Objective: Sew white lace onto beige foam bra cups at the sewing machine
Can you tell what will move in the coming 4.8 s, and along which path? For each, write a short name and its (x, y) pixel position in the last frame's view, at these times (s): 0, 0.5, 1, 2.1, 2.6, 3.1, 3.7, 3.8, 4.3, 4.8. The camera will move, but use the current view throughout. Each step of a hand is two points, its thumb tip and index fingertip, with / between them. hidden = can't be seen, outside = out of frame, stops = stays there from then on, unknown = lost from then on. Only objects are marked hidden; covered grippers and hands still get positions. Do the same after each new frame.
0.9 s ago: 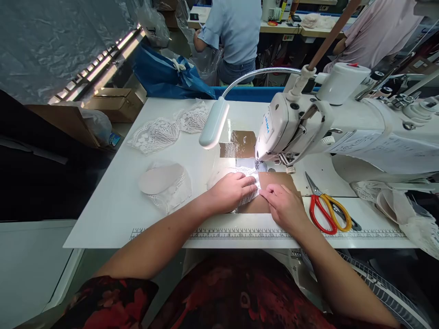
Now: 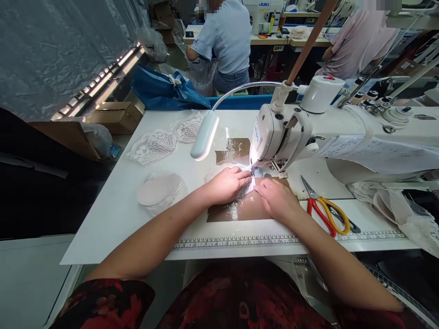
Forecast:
beige foam bra cup with white lace: (232, 182) (230, 174) (228, 171) (236, 193) (236, 192) (237, 190) (237, 188) (237, 187) (237, 182) (236, 178)
left hand: (241, 186)/(252, 180) (244, 183)/(252, 182) (241, 177)/(251, 174) (249, 189)/(247, 185) (248, 189)/(251, 178) (250, 191)/(250, 190) (248, 188)/(252, 180) (248, 186)/(252, 179) (246, 183)/(252, 178) (245, 184)/(252, 178)
right hand: (264, 194)/(254, 192) (264, 190)/(253, 184) (265, 189)/(251, 180) (265, 188)/(253, 182) (264, 189)/(253, 182) (262, 193)/(251, 189) (262, 188)/(253, 182) stops

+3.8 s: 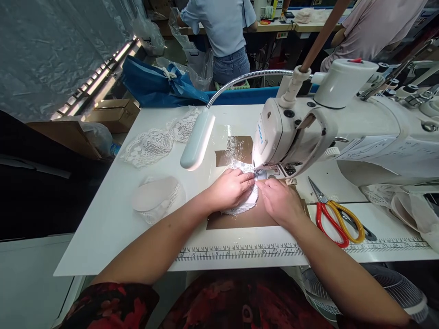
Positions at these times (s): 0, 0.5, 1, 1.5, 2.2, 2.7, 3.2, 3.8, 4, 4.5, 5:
beige foam bra cup with white lace: (239, 190) (239, 185) (238, 181) (236, 176) stops
left hand: (251, 190)/(255, 182) (249, 187)/(255, 181) (248, 188)/(255, 181) (249, 183)/(252, 176) (247, 190)/(252, 185) (251, 189)/(254, 180) (244, 193)/(245, 193) (244, 195)/(250, 193) (252, 196)/(250, 195) (250, 194)/(248, 193) (252, 191)/(254, 182)
right hand: (265, 190)/(256, 184) (268, 192)/(256, 186) (268, 193)/(257, 187) (266, 191)/(255, 182) (267, 193)/(255, 185) (266, 190)/(256, 180) (261, 192)/(256, 184) (258, 190)/(256, 193) (260, 197)/(253, 197) (267, 196)/(256, 191) (267, 195)/(256, 188)

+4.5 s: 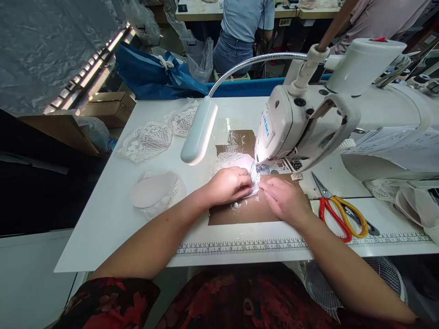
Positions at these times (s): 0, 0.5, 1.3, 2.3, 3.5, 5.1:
beige foam bra cup with white lace: (236, 171) (237, 169) (236, 169) (235, 169) (233, 160) (217, 152)
left hand: (252, 190)/(250, 188) (254, 187)/(256, 177) (252, 178)/(250, 181) (256, 184)/(256, 180) (253, 174)/(252, 167) unknown

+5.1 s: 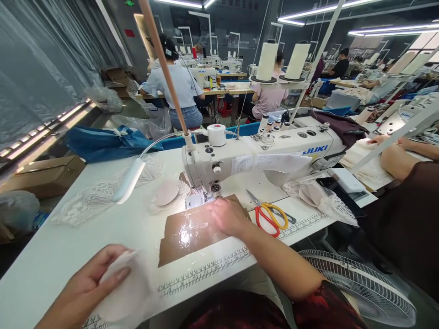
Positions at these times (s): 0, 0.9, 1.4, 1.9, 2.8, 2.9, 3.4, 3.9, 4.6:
beige foam bra cup with white lace: hidden (193, 235) (196, 235) (199, 235) (196, 234) (194, 232) (190, 225) (188, 225) (188, 222)
right hand: (214, 213)/(210, 214) (207, 222)/(206, 219) (208, 221)/(207, 219) (208, 219)/(208, 220) (210, 215)/(207, 208) (210, 215)/(207, 208) (213, 209)/(210, 206) stops

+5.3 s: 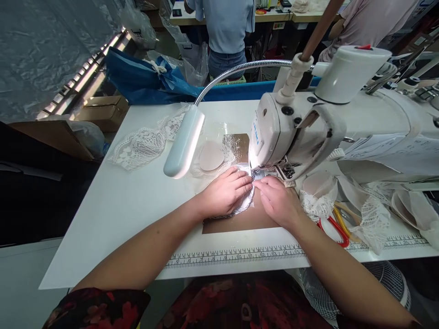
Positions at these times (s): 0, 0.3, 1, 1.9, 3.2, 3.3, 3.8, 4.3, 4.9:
beige foam bra cup with white lace: (233, 192) (233, 190) (234, 184) (234, 182) (232, 179) (232, 179) (232, 178) stops
left hand: (246, 195)/(255, 187) (245, 195)/(255, 186) (247, 187)/(254, 182) (237, 209)/(239, 207) (244, 194)/(251, 185) (244, 197)/(252, 186) (246, 197)/(252, 183) (244, 197)/(249, 188) (244, 203)/(250, 200)
right hand: (265, 191)/(253, 183) (264, 190)/(252, 183) (264, 190)/(253, 186) (263, 193)/(252, 188) (265, 196)/(250, 190) (265, 197)/(251, 191) (266, 194)/(253, 187) (265, 199)/(251, 195) (264, 206)/(250, 205)

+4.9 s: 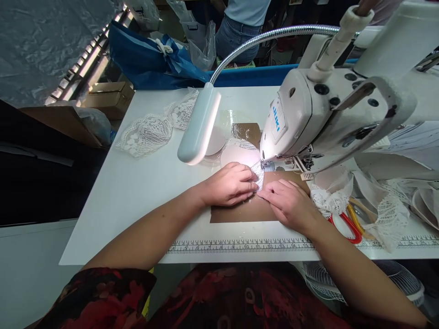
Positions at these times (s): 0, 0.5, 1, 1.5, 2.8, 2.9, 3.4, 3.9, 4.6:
beige foam bra cup with white lace: (241, 165) (240, 165) (241, 164) (241, 166) (235, 158) (234, 159) (236, 179) (236, 179) (235, 175)
left hand: (253, 194)/(259, 191) (252, 194)/(259, 191) (252, 195)/(258, 191) (257, 184)/(263, 175) (255, 177)/(257, 164) (255, 181)/(254, 164) (257, 192)/(258, 181) (260, 193)/(262, 178) (259, 190)/(262, 179)
right hand: (273, 198)/(259, 197) (272, 199)/(258, 198) (272, 196)/(260, 192) (272, 195)/(261, 194) (275, 185)/(263, 176) (275, 185)/(264, 176) (277, 185)/(266, 178) (267, 199)/(265, 199) (267, 196)/(263, 193)

